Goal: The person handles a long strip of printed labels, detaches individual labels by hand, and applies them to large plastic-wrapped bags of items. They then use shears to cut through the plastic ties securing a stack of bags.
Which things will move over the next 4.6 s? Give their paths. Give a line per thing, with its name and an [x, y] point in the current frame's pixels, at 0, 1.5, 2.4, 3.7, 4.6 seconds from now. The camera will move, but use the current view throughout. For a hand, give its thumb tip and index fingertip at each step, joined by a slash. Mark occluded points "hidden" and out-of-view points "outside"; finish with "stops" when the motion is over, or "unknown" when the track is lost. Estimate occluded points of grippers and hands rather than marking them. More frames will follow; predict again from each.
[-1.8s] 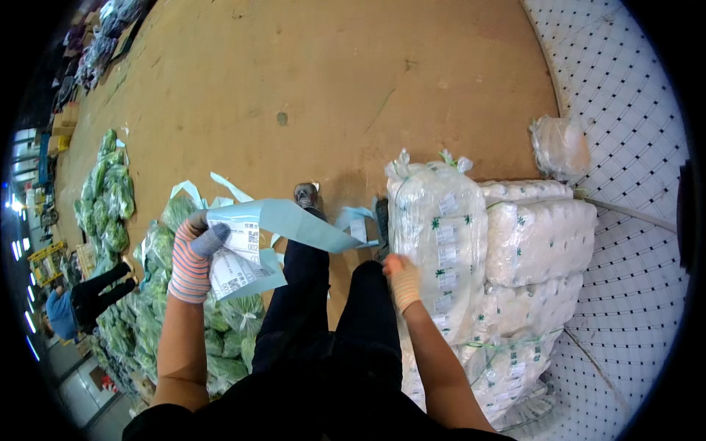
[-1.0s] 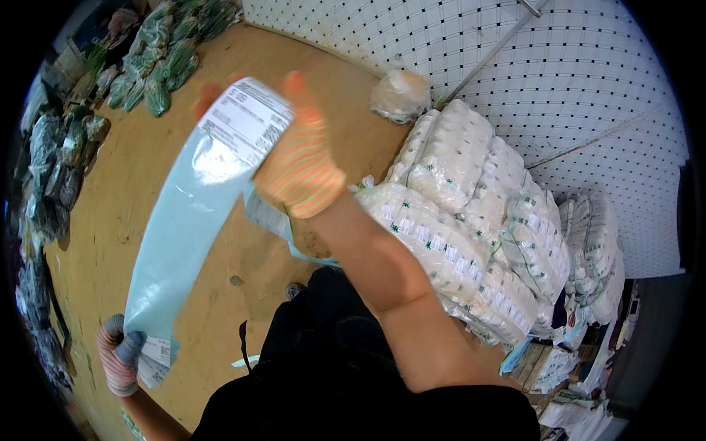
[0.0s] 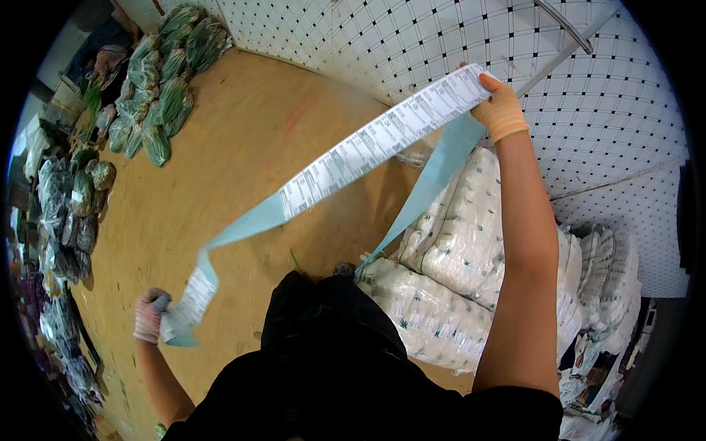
long blue-backed strip of printed labels: [353, 160] [507, 49] [488, 92] [495, 100] [468, 134]
left hand: [166, 300]/[165, 300] [463, 108]/[466, 110] [444, 105]/[455, 106] [468, 96]/[478, 101] [453, 128]/[454, 128]
right hand: [477, 76]/[463, 67] outside [520, 80]/[509, 74] [532, 97]/[520, 91] [500, 160]/[494, 163]

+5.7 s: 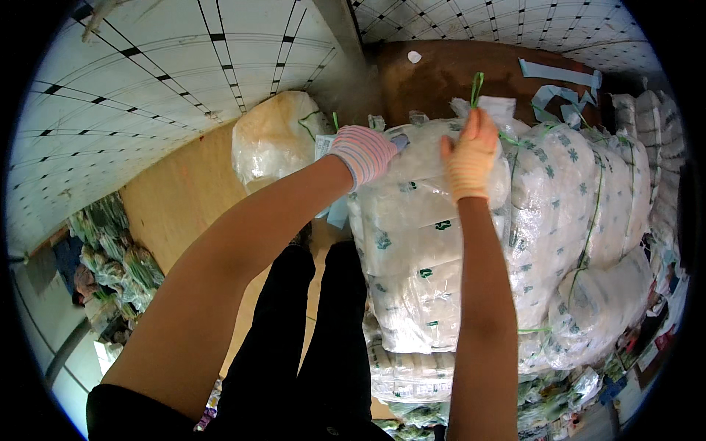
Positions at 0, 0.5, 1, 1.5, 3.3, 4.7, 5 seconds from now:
long blue-backed strip of printed labels: [331, 193] [334, 154] [317, 167] [328, 180] [317, 259] [321, 253] [326, 253]
white printed label: [494, 111] [551, 210] [426, 159] stops
white printed label: hidden hidden hidden hidden hidden [445, 218] [439, 193]
left hand: [376, 159]/[394, 141] [397, 169]/[401, 162] [362, 164]/[394, 147] [386, 197]/[395, 192] [309, 263]/[299, 227] [307, 290]/[303, 273] [316, 297]/[309, 277]
right hand: [443, 140]/[470, 112] [538, 203]/[567, 197] [417, 184]/[428, 166] [442, 174]/[445, 162] [346, 276]/[365, 254] [441, 245]/[450, 231] [427, 218]/[435, 203]

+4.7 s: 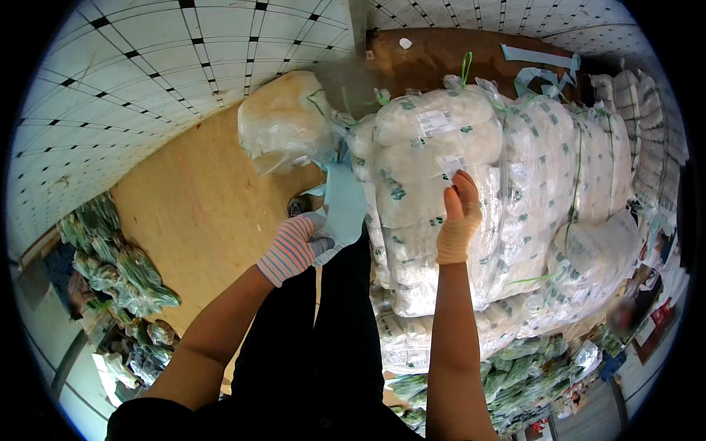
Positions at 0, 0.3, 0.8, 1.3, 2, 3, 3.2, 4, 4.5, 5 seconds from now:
long blue-backed strip of printed labels: [342, 207] [346, 208] [344, 209] [340, 211] [294, 272] [304, 362] [300, 370] [282, 386] [258, 351] [318, 301]
white printed label: [452, 166] [444, 149] [441, 149] stops
left hand: [330, 244]/[324, 228] [338, 252]/[329, 234] [336, 250]/[328, 234] [331, 254]/[325, 237] [271, 294]/[286, 263] [302, 364]/[324, 353] [301, 374]/[325, 359] [269, 398]/[288, 384] [270, 370]/[285, 352] [293, 337]/[299, 322]
right hand: [451, 191]/[457, 179] [434, 172]/[440, 159] [426, 167]/[430, 151] [409, 170]/[425, 146] [332, 274]/[307, 278] [333, 378]/[333, 352] [327, 386]/[328, 360] [342, 409]/[324, 381] [281, 372]/[298, 364] [402, 299]/[399, 291]

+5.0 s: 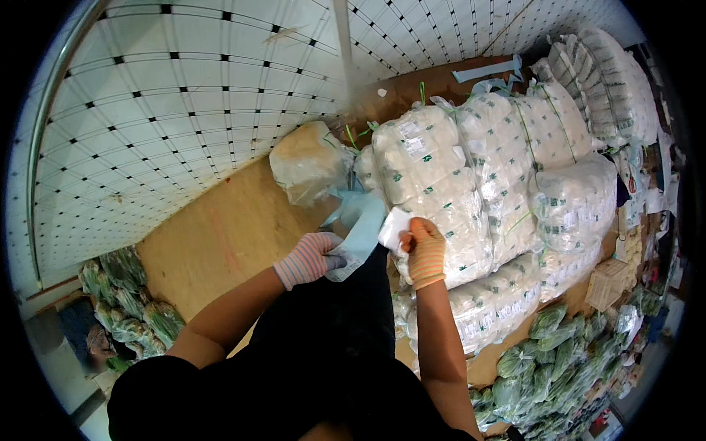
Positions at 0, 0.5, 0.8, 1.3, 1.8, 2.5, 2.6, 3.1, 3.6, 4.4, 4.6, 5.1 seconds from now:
long blue-backed strip of printed labels: [360, 232] [361, 231] [369, 227] [371, 226] [368, 222] [373, 222] [370, 221] [352, 239] [321, 245] [375, 219] [375, 213] [378, 213]
white printed label: [395, 229] [468, 155] [478, 149] [506, 197] [434, 170] stops
white printed label: hidden hidden hidden hidden hidden hidden hidden hidden hidden [469, 215] [464, 214] [440, 198]
left hand: [345, 267]/[348, 256] [350, 272]/[349, 264] [360, 269]/[357, 261] [362, 264]/[360, 256] [358, 263]/[354, 256] [368, 257]/[366, 247] [370, 247]/[370, 235] [350, 265]/[356, 251] [337, 285]/[340, 270] [418, 236]/[428, 217] [434, 217]/[440, 204] [393, 231]/[398, 223]
right hand: [415, 222]/[412, 221] [436, 177]/[458, 157] [467, 170]/[482, 152] [490, 198]/[512, 193] [428, 190]/[430, 177] [432, 195]/[435, 185] [427, 196]/[429, 189] [376, 232]/[394, 206] [335, 273]/[339, 263] [475, 223]/[470, 218] [470, 226]/[468, 220] [433, 215]/[436, 204]

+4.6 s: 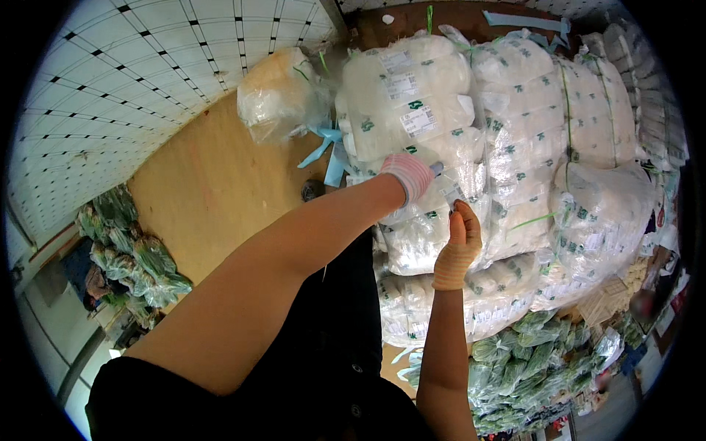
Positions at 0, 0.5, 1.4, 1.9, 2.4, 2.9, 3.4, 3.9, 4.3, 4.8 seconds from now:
long blue-backed strip of printed labels: [335, 168] [343, 167] [313, 250] [277, 259] [261, 246] [338, 244] [349, 239] [350, 236] [341, 242] [312, 269]
white printed label: [453, 196] [426, 162] stops
white printed label: hidden hidden hidden hidden hidden [413, 252] [434, 192] stops
left hand: [415, 185]/[428, 168] [358, 194]/[369, 183] [331, 234]/[336, 208] [269, 291]/[281, 263] [284, 285]/[287, 270] [313, 263]/[316, 249] [333, 272]/[342, 252] [337, 271]/[349, 251] [337, 274]/[345, 250] [318, 305]/[318, 249]
right hand: [458, 215]/[460, 204] [413, 183]/[421, 169] [357, 245]/[363, 239] [299, 261]/[329, 228] [278, 281]/[288, 269] [432, 244]/[436, 239] [419, 206]/[424, 198] [402, 220]/[400, 207] [441, 205]/[456, 195] [337, 291]/[370, 261]

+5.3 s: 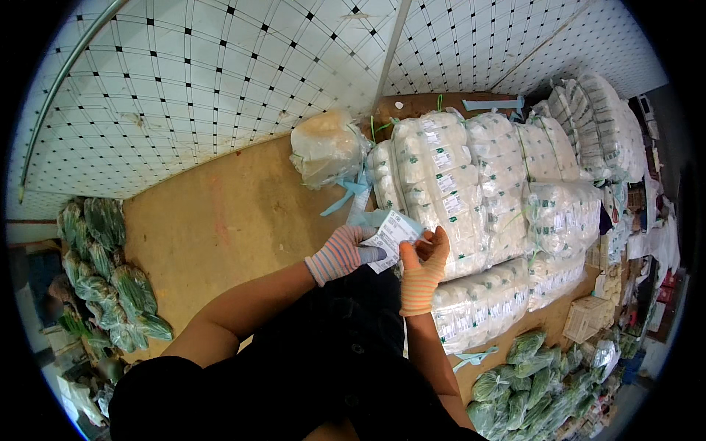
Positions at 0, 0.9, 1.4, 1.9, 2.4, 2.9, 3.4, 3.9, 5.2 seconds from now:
long blue-backed strip of printed labels: [388, 234] [407, 241] [405, 216] [381, 250] [395, 262] [419, 253] [414, 254] [383, 268] [373, 347]
white printed label: hidden [462, 275] [466, 240] [459, 227] stops
left hand: [383, 256]/[388, 245] [383, 254]/[387, 252] [429, 240]/[433, 231] [370, 268]/[371, 263] [389, 278]/[391, 269] [419, 262]/[415, 258] [402, 276]/[406, 268] [382, 285]/[389, 281] [381, 310]/[416, 286]
right hand: [409, 247]/[434, 231] [467, 281]/[465, 282] [454, 257]/[458, 251] [443, 240]/[444, 234] [456, 238]/[462, 234] [430, 267]/[428, 262] [438, 268]/[447, 259] [402, 291]/[392, 281] [356, 417]/[360, 411]

